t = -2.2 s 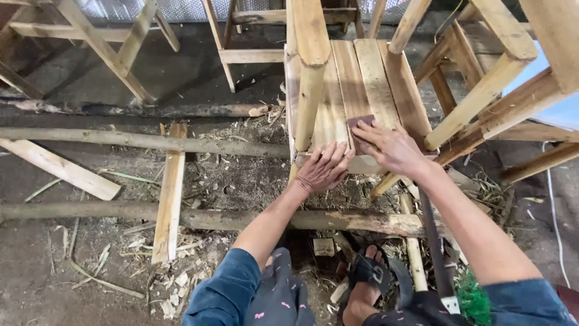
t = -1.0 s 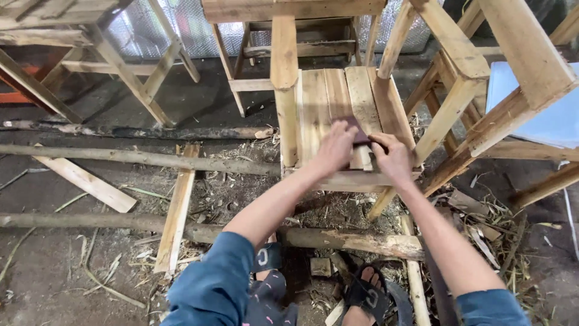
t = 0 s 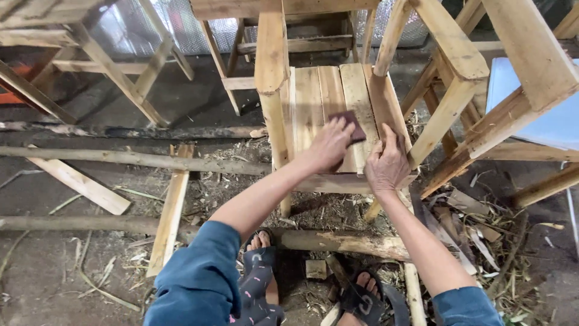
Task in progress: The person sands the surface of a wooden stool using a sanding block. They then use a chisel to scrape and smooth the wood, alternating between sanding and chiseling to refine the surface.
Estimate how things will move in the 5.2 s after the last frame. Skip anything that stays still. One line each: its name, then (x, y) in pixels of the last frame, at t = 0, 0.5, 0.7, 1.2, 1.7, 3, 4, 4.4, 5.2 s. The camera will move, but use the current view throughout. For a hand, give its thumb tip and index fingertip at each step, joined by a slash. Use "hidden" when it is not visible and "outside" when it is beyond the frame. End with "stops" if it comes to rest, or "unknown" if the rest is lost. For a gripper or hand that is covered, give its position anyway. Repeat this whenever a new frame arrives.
dark red sandpaper block: (347, 127) (335, 97) (339, 128) (351, 85) (349, 118) (352, 147) (358, 141) (373, 131) (378, 144)
left hand: (341, 141)/(350, 124) (340, 108)/(339, 97) (334, 141)/(342, 131) (354, 98)/(352, 83) (345, 129)/(351, 118) (336, 157)/(338, 129) (342, 157)/(338, 136) stops
right hand: (381, 145)/(383, 124) (374, 146)/(370, 136) (374, 148)/(369, 138) (373, 146)/(375, 127) (374, 140)/(378, 126) (360, 158)/(354, 140) (368, 156)/(357, 135) (386, 144)/(373, 127) (389, 153)/(377, 133)

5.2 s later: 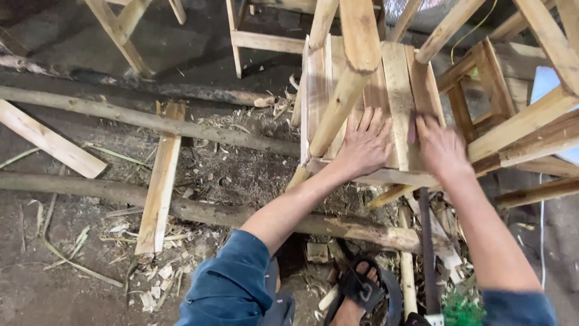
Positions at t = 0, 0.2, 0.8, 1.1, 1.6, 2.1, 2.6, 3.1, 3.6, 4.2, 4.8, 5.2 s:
dark red sandpaper block: (418, 128) (416, 99) (404, 94) (403, 117) (405, 118) (405, 124) (400, 97) (392, 60) (395, 79) (405, 99) (412, 99) (413, 128)
right hand: (430, 139)/(418, 116) (428, 120)/(414, 95) (413, 117)/(404, 90) (411, 139)/(403, 111) (411, 141)/(403, 114) (413, 149)/(403, 119) (409, 119)/(399, 94) (391, 72)/(392, 63) (406, 87)/(393, 73) (411, 121)/(403, 94) (421, 120)/(409, 97) (426, 148)/(410, 123)

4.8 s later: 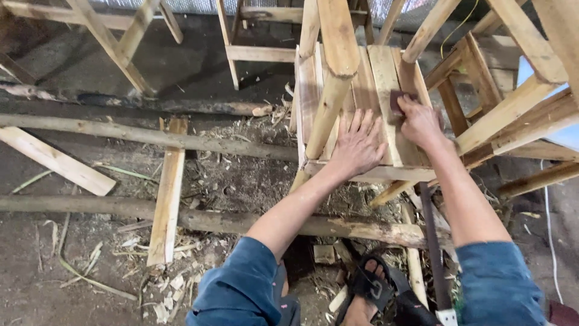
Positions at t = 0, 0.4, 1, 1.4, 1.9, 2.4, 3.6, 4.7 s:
dark red sandpaper block: (402, 102) (404, 129) (386, 138) (389, 127) (389, 127) (389, 127) (389, 130) (352, 101)
left hand: (384, 144)/(377, 120) (384, 145)/(378, 120) (377, 146)/(382, 110) (373, 141)/(379, 118) (375, 141)/(381, 118) (375, 142)/(381, 118) (399, 159)/(397, 122) (398, 141)/(394, 116)
right hand: (411, 122)/(399, 100) (418, 148)/(401, 125) (405, 150)/(378, 120) (401, 106)/(408, 97) (412, 95)/(409, 101) (416, 92)/(416, 92) (404, 93)/(408, 97) (407, 85)/(408, 92)

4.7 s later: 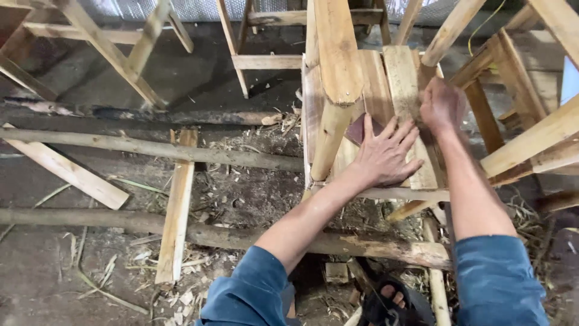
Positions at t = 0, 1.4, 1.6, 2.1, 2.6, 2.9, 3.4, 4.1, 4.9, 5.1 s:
left hand: (418, 159)/(413, 129) (410, 123)/(395, 99) (400, 123)/(393, 98) (403, 125)/(394, 103) (411, 124)/(400, 105) (410, 118)/(401, 109) (413, 102)/(412, 100) (403, 87)/(400, 89) (406, 178)/(401, 137) (407, 191)/(406, 142)
right hand: (429, 91)/(431, 99) outside (368, 62)/(373, 40) (398, 50)/(402, 34) (456, 157)/(457, 131) (406, 177)/(409, 168) (401, 146)/(404, 139) (395, 144)/(399, 124) (447, 184)/(439, 167) (513, 258)/(522, 238)

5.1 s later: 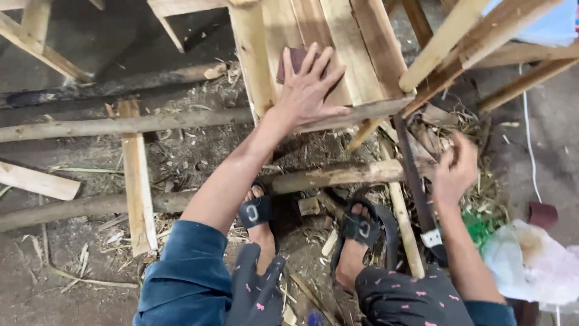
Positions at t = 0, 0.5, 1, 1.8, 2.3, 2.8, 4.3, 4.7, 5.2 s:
wooden-handled chisel: hidden (439, 263) (439, 263) (441, 261) (438, 269) (470, 284) (361, 61) (355, 64) (369, 61)
left hand: (350, 111)/(345, 64) (353, 101)/(348, 61) (356, 98)/(356, 56) (359, 100)/(358, 58) (352, 101)/(348, 61) (338, 110)/(333, 66) (326, 124)/(335, 83) (326, 129)/(334, 84) (335, 43)/(331, 35)
right hand: (450, 154)/(456, 134) (436, 287)/(437, 284) (388, 268)/(389, 267) (420, 277)/(425, 273) (435, 290)/(444, 284) (463, 305)/(478, 283) (355, 73)/(362, 67) (352, 75)/(362, 67) (370, 96)/(381, 71)

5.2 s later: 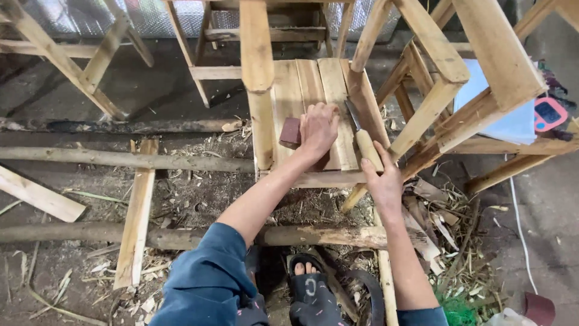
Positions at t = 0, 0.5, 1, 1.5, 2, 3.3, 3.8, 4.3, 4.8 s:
wooden-handled chisel: (362, 136) (356, 133) (351, 127) (352, 148) (357, 150) (359, 116) (361, 131) (363, 143) (354, 117)
left hand: (338, 117)/(335, 111) (339, 122)/(334, 119) (337, 132)/(332, 128) (335, 131)/(332, 127) (334, 131)/(330, 127) (342, 128)/(336, 124) (341, 127)/(334, 125) (338, 131)/(334, 128) (340, 125)/(332, 130)
right hand: (361, 163)/(372, 144) (356, 144)/(363, 131) (345, 144)/(353, 128) (351, 160)/(359, 147) (359, 157)/(363, 146) (357, 132)/(363, 119) (360, 147)/(364, 136) (359, 153)/(366, 141) (354, 137)/(359, 124)

